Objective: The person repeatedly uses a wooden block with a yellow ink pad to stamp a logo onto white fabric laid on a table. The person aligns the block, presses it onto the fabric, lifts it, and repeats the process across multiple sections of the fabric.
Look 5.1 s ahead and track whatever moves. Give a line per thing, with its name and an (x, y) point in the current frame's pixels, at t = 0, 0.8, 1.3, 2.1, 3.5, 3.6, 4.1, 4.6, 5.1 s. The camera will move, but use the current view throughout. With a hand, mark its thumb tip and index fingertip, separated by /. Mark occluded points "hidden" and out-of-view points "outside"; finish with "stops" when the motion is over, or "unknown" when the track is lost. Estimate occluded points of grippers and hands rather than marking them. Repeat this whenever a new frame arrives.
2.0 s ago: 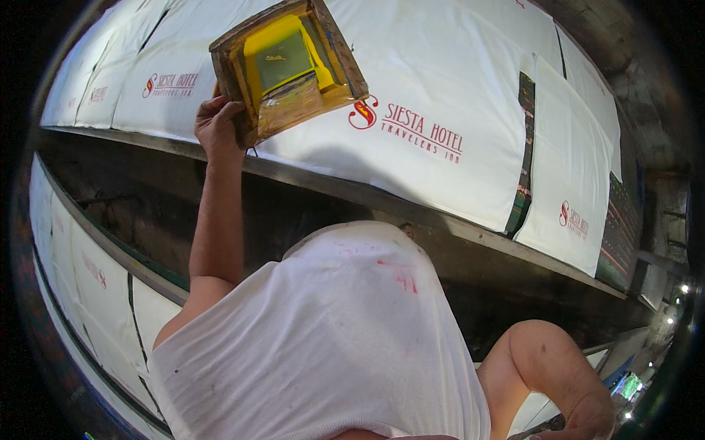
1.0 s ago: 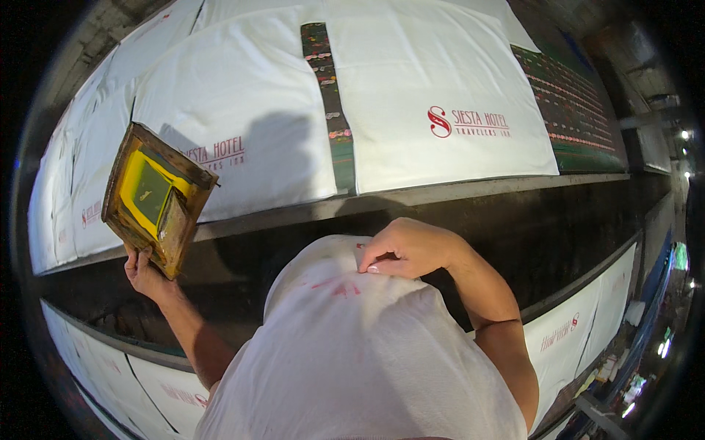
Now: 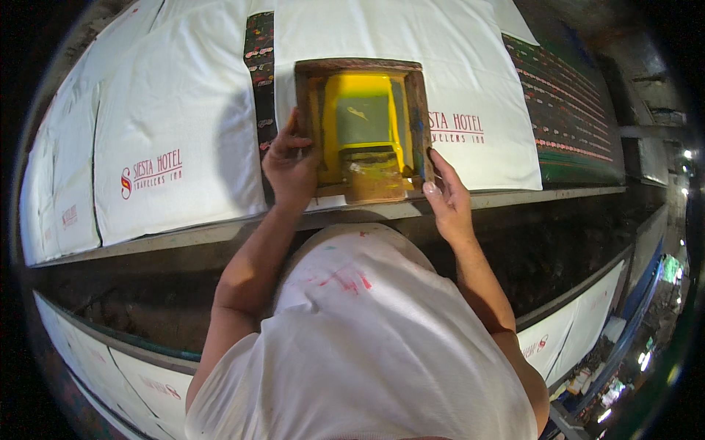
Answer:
wooden screen-printing frame with yellow ink: (362, 130) (393, 134) (390, 138) (391, 137) (383, 135) stops
small wooden squeegee: (372, 178) (394, 177) (389, 175) (391, 176) (394, 128) (389, 109) (400, 135) (400, 136) (399, 171)
left hand: (315, 149)/(309, 142) (342, 153)/(339, 145) (334, 152)/(330, 146) (338, 152)/(334, 146) stops
right hand: (423, 182)/(432, 152) (447, 189)/(446, 162) (445, 190)/(444, 163) (446, 188)/(445, 165) (411, 135)/(392, 122) (406, 118)/(387, 104) (416, 135)/(393, 126) (410, 136)/(391, 126) (405, 185)/(392, 172)

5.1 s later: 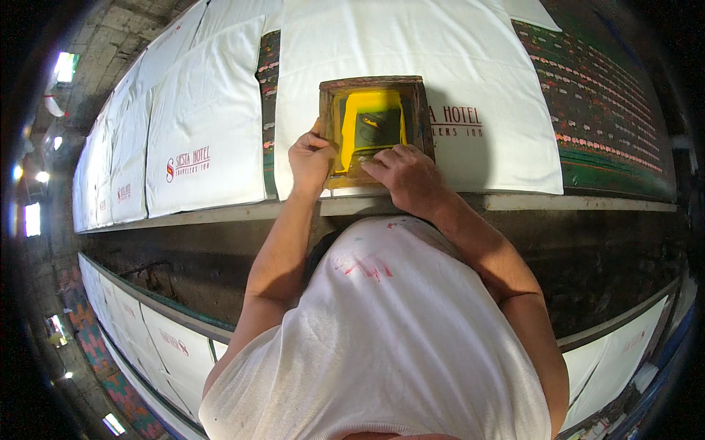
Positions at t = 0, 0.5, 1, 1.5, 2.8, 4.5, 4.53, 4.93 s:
wooden screen-printing frame with yellow ink: (373, 131) (264, 107) (225, 133) (251, 131) (572, 166) (660, 296) (660, 296) (655, 313)
small wooden squeegee: (376, 166) (278, 135) (245, 154) (271, 157) (556, 201) (657, 279) (658, 279) (655, 296)
left hand: (333, 150)/(325, 145) (237, 151)/(220, 144) (207, 175)/(194, 175) (226, 177)/(210, 177) (521, 157)/(524, 138) (665, 258)/(666, 257) (666, 259)/(667, 258) (665, 281)/(665, 281)
right hand: (381, 179)/(369, 167) (427, 206)/(420, 195) (419, 225)/(407, 215) (440, 232)/(428, 223) (595, 245)/(597, 225) (651, 309)/(649, 317) (652, 308)/(650, 317) (648, 320)/(643, 330)

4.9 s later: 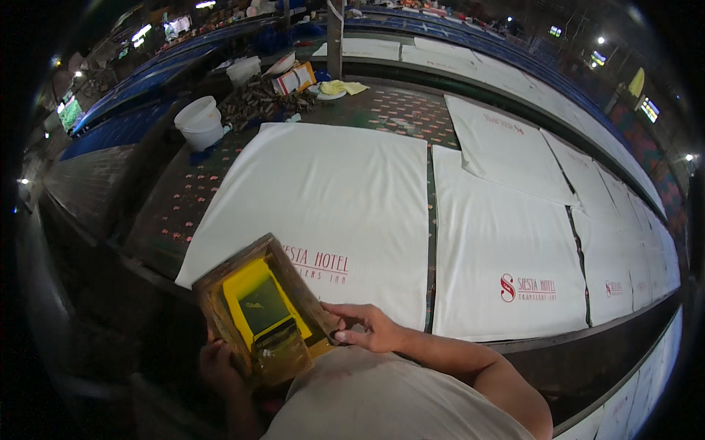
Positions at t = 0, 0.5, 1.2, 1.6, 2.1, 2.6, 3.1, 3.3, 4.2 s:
wooden screen-printing frame with yellow ink: (266, 311) (254, 306) (237, 252) (260, 260) (261, 263) (255, 260) (262, 263) stops
small wooden squeegee: (282, 352) (268, 351) (230, 288) (252, 294) (254, 296) (248, 293) (248, 289) (248, 282) (267, 230)
left hand: (224, 347)/(221, 344) (216, 339)/(202, 326) (202, 258)/(201, 243) (228, 260)/(227, 254) (229, 264)/(227, 256) (227, 267)/(225, 259) (228, 267)/(224, 263) (228, 267)/(224, 264) (231, 273)/(227, 269)
right hand: (334, 336)/(322, 304) (325, 344)/(313, 308) (276, 303)/(280, 282) (298, 302)/(303, 297) (302, 307)/(305, 297) (287, 308)/(284, 296) (242, 307)/(239, 288) (250, 290)/(248, 271) (272, 236)/(264, 219)

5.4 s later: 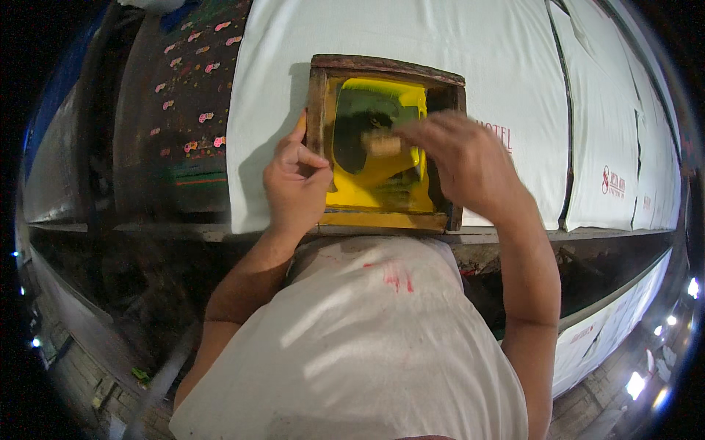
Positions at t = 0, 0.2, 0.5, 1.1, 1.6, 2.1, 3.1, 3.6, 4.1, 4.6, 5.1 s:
wooden screen-printing frame with yellow ink: (386, 144) (386, 144) (385, 144) (384, 145) (253, 117) (271, 211) (596, 179) (602, 187) (602, 189) (594, 184) (596, 181)
small wooden squeegee: (392, 144) (387, 155) (393, 123) (384, 208) (280, 169) (305, 245) (594, 213) (602, 215) (602, 218) (607, 220) (609, 213)
left hand: (327, 168)/(321, 170) (325, 168)/(321, 170) (325, 166)/(320, 167) (322, 161)/(321, 157) (205, 204)/(178, 205) (254, 303)/(222, 298) (570, 181)/(575, 172) (583, 190)/(589, 187) (582, 191)/(589, 188) (578, 189)/(585, 186) (581, 185)/(587, 167)
right hand: (434, 146)/(409, 130) (420, 170)/(390, 142) (433, 132)/(400, 116) (395, 237)/(380, 206) (494, 256)/(502, 252) (537, 265)/(553, 265) (604, 229)/(606, 213) (611, 227)/(610, 212) (610, 229)/(611, 216) (612, 236)/(617, 229) (612, 226)/(615, 214)

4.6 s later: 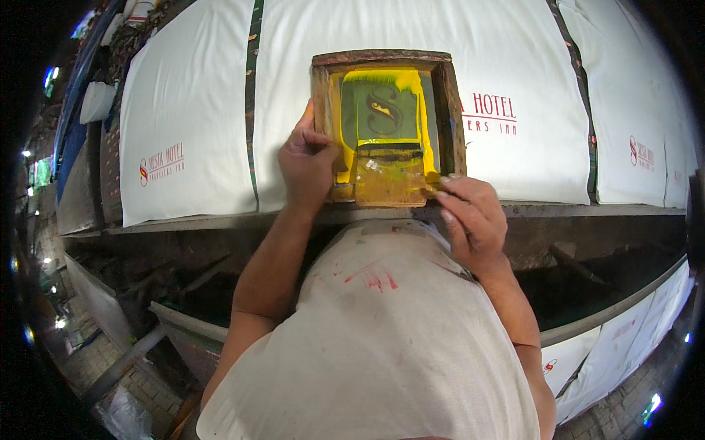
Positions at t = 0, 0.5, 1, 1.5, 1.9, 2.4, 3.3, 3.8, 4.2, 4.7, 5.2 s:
wooden screen-printing frame with yellow ink: (388, 128) (389, 122) (391, 125) (388, 123) (389, 121) (388, 123) (389, 125) (399, 118) (526, 156) (554, 180) (561, 157)
small wooden squeegee: (390, 178) (384, 165) (397, 177) (387, 124) (386, 141) (385, 125) (390, 174) (410, 180) (522, 210) (548, 228) (551, 208)
left hand: (334, 147)/(327, 139) (337, 140)/(329, 112) (342, 141)/(343, 122) (336, 139)/(331, 142) (332, 141)/(330, 136) (329, 141)/(329, 137) (337, 145)/(335, 141) (339, 142)/(328, 136) (475, 169)/(470, 165) (511, 200)/(512, 196) (510, 165)/(511, 158)
right hand: (442, 211)/(442, 195) (406, 189)/(387, 161) (432, 199)/(403, 167) (417, 144)/(385, 116) (408, 162)/(380, 136) (412, 143)/(379, 120) (414, 194)/(387, 170) (479, 191)/(483, 161) (576, 207)/(571, 183) (592, 224)/(586, 197) (592, 220)/(595, 189)

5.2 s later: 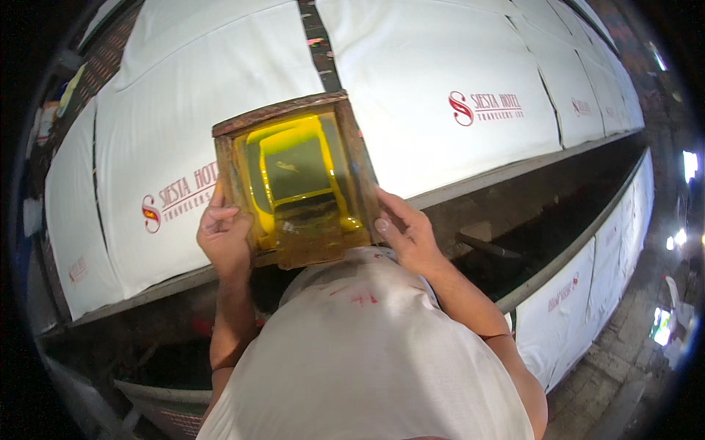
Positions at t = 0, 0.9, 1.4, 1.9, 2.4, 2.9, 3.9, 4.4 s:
wooden screen-printing frame with yellow ink: (296, 179) (453, 120) (456, 120) (455, 120) (456, 121) (450, 121) (452, 119) (445, 122)
small wooden squeegee: (308, 234) (465, 156) (467, 155) (466, 155) (466, 155) (480, 152) (480, 143) (460, 112)
left hand: (246, 214)/(235, 211) (417, 137)/(419, 132) (422, 135)/(423, 133) (422, 137)/(422, 137) (419, 140)/(422, 138) (418, 139)/(420, 139) (419, 139)/(419, 138) (412, 140)/(414, 140)
right hand: (378, 224)/(375, 187) (502, 151)/(494, 137) (504, 149)/(497, 133) (503, 149)/(495, 132) (504, 151)/(497, 133) (494, 167)/(488, 152) (492, 148)/(481, 137) (472, 119)/(459, 108)

